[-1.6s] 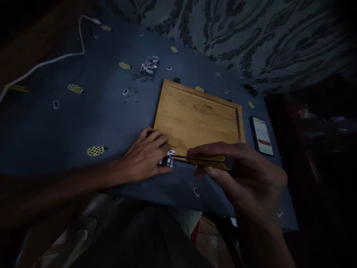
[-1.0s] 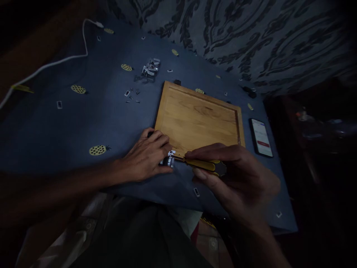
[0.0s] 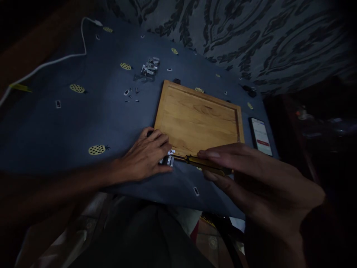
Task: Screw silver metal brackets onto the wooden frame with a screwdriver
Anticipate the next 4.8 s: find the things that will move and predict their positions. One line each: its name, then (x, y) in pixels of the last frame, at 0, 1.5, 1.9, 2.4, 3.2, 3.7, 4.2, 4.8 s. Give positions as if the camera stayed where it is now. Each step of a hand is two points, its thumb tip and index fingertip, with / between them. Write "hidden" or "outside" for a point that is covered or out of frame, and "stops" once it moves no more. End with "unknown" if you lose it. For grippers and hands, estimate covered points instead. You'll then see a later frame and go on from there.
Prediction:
right hand: (201, 171)/(201, 155) (204, 164)/(215, 139) (203, 162)/(212, 148) (199, 161)/(213, 144) (202, 163)/(209, 151) (197, 166)/(206, 153) (190, 165)/(204, 154) (200, 159)/(218, 152)

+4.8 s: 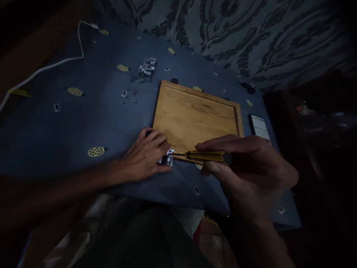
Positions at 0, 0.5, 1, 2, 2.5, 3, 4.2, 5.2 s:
yellow and black screwdriver: (201, 156) (209, 152) (205, 151) (191, 153) (196, 154) (222, 154) (206, 151) (205, 154)
right hand: (197, 158)/(215, 150) (214, 145)/(230, 143) (209, 148)/(217, 137) (188, 155)/(189, 144) (193, 158)/(194, 141) (229, 151)/(236, 140) (205, 150)/(208, 144) (198, 156)/(191, 151)

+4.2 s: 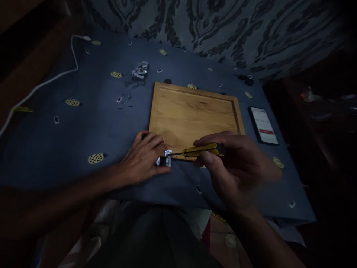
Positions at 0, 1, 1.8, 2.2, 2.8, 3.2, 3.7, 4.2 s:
yellow and black screwdriver: (197, 151) (195, 154) (194, 140) (189, 138) (194, 150) (207, 151) (261, 156) (227, 157)
right hand: (197, 150)/(198, 143) (188, 156)/(181, 152) (180, 142)/(193, 144) (185, 146)/(175, 141) (181, 155)/(182, 145) (190, 156)/(207, 156) (260, 152)/(251, 150) (225, 154)/(224, 148)

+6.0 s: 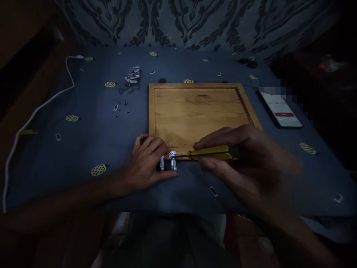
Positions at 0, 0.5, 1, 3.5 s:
yellow and black screwdriver: (205, 153) (198, 157) (226, 160) hidden
right hand: (192, 157)/(201, 150) (184, 158)/(191, 159) (214, 158)/(216, 152) unknown

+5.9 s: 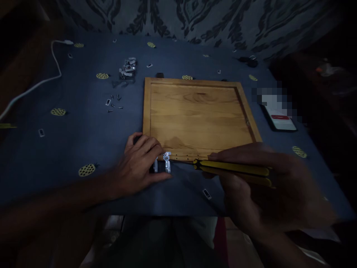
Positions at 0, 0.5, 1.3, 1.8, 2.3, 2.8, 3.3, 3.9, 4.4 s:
yellow and black screwdriver: (221, 167) (209, 163) (200, 158) (200, 161) (230, 166) (214, 165) (205, 167) (202, 162) (199, 180)
right hand: (209, 167)/(218, 160) (198, 165)/(206, 157) (190, 157)/(188, 157) (185, 160)/(193, 166) (212, 171)/(218, 162) (201, 166)/(211, 155) (187, 169)/(190, 166) (194, 167)/(184, 160) (195, 182)/(180, 166)

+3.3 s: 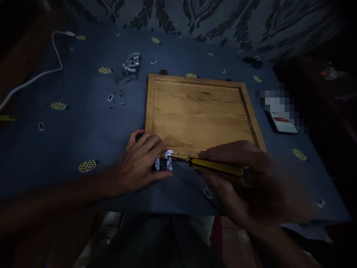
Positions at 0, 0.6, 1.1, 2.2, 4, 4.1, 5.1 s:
yellow and black screwdriver: (211, 166) (208, 161) (204, 179) (212, 163) hidden (246, 169) (218, 168)
right hand: (192, 168)/(196, 164) (200, 166)/(190, 158) (199, 181)/(185, 165) (199, 167)/(202, 158) unknown

